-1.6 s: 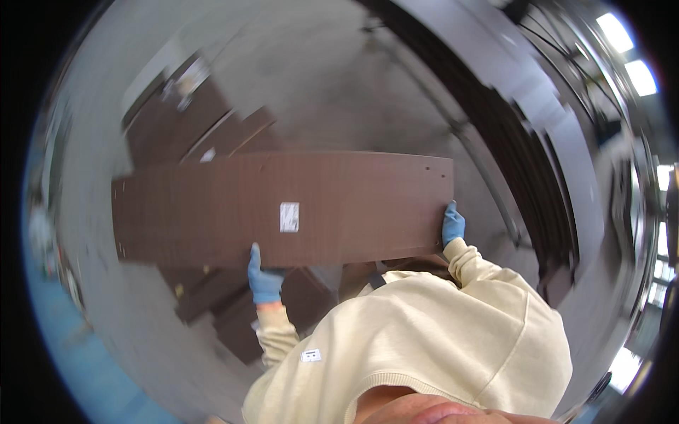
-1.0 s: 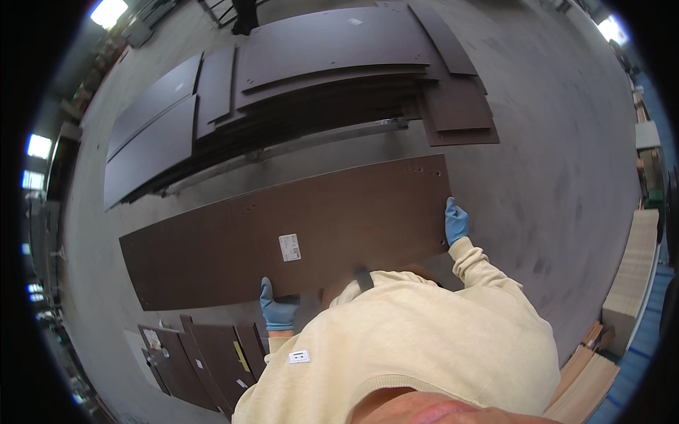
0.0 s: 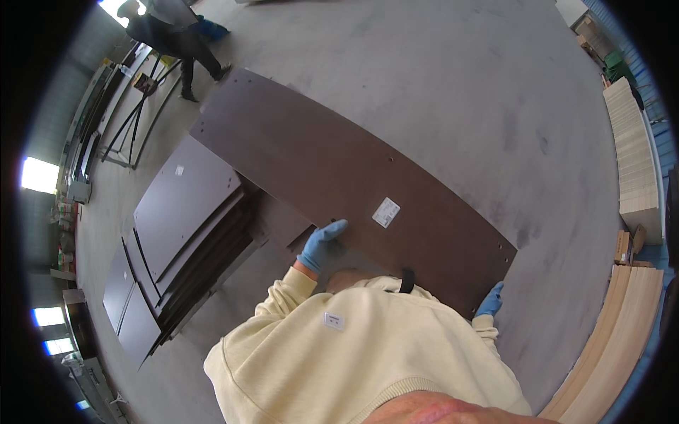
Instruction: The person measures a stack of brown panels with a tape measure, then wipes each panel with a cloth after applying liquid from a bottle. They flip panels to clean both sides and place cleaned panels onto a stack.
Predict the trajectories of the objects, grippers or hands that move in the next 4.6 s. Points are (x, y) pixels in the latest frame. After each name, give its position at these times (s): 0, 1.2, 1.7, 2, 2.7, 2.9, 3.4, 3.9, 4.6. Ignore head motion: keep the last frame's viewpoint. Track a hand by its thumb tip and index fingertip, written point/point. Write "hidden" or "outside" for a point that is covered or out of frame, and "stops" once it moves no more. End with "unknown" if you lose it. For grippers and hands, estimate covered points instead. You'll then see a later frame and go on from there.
long brown panel with white label: (373, 199) (341, 17) (273, 15) (241, 14) (191, 27) (180, 31) (167, 31) (159, 33) (160, 35)
left hand: (341, 224)/(352, 216) (332, 12)/(334, 12) (269, 13)/(270, 15) (235, 14)/(235, 15) (190, 26)/(190, 27) (178, 30)/(179, 31) (166, 31)/(167, 31) (159, 33)/(161, 32) (160, 35)/(162, 35)
right hand: (500, 280)/(491, 288) (446, 34)/(448, 51) outside/(363, 0) outside outside outside outside/(210, 2) (190, 2)/(196, 3) (184, 8)/(189, 7)

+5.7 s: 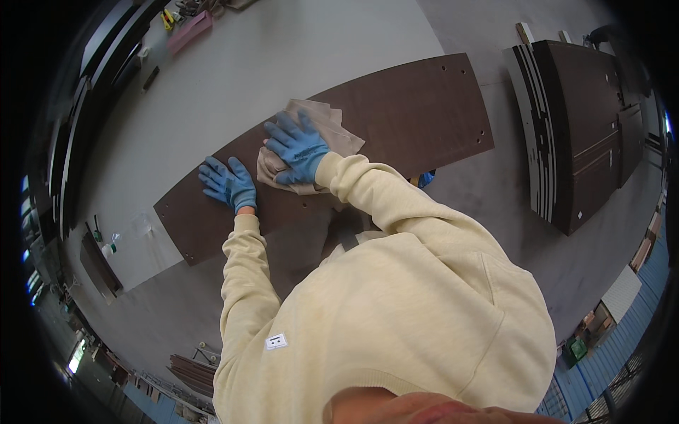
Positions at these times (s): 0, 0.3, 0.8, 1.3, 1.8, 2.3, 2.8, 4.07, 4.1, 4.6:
beige cloth: (307, 145) (444, 76) (362, 106) (460, 108) (471, 125) (381, 149) (411, 81) (399, 80) stops
right hand: (282, 174)/(269, 141) (420, 64)/(427, 47) (330, 115)/(352, 74) (434, 98)/(453, 78) (449, 119)/(466, 101) (359, 159)/(364, 125) (381, 72)/(403, 53) (371, 72)/(391, 53) stops

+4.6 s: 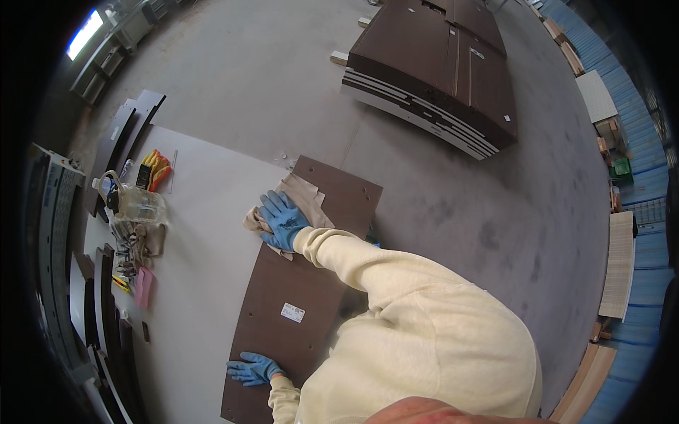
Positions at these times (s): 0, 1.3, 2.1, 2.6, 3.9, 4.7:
beige cloth: (286, 214) (245, 342) (272, 345) (271, 422) (286, 217) (303, 188)
left hand: (241, 353)/(227, 364) (265, 411)/(257, 422) outside/(276, 414) outside/(275, 420) (288, 391)/(285, 374) (298, 394)/(300, 376)
right hand: (263, 234)/(262, 207) (243, 359)/(225, 344) (274, 357)/(252, 348) outside (265, 238)/(259, 212) (290, 211)/(277, 191)

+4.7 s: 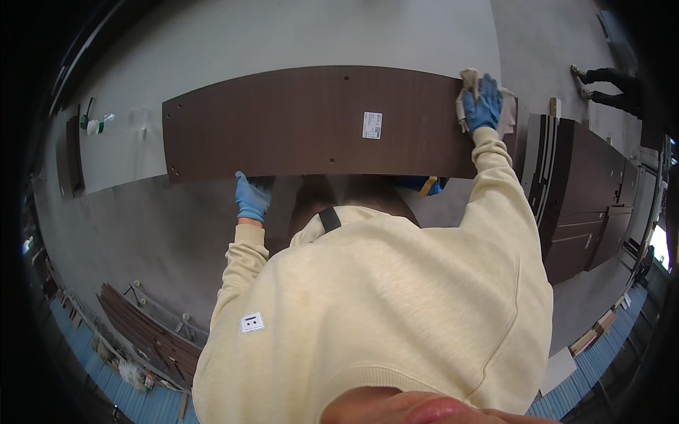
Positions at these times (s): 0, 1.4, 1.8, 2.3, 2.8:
beige cloth: (486, 104) (250, 135) (432, 158) (482, 157) (481, 165)
left hand: (238, 170)/(258, 163) (201, 181)/(212, 179) (243, 166)/(255, 170) (286, 157)/(290, 162) (296, 131)/(298, 135)
right hand: (459, 94)/(473, 77) (227, 156)/(220, 134) (408, 151)/(429, 134) (473, 147)/(491, 141) (472, 156)/(490, 154)

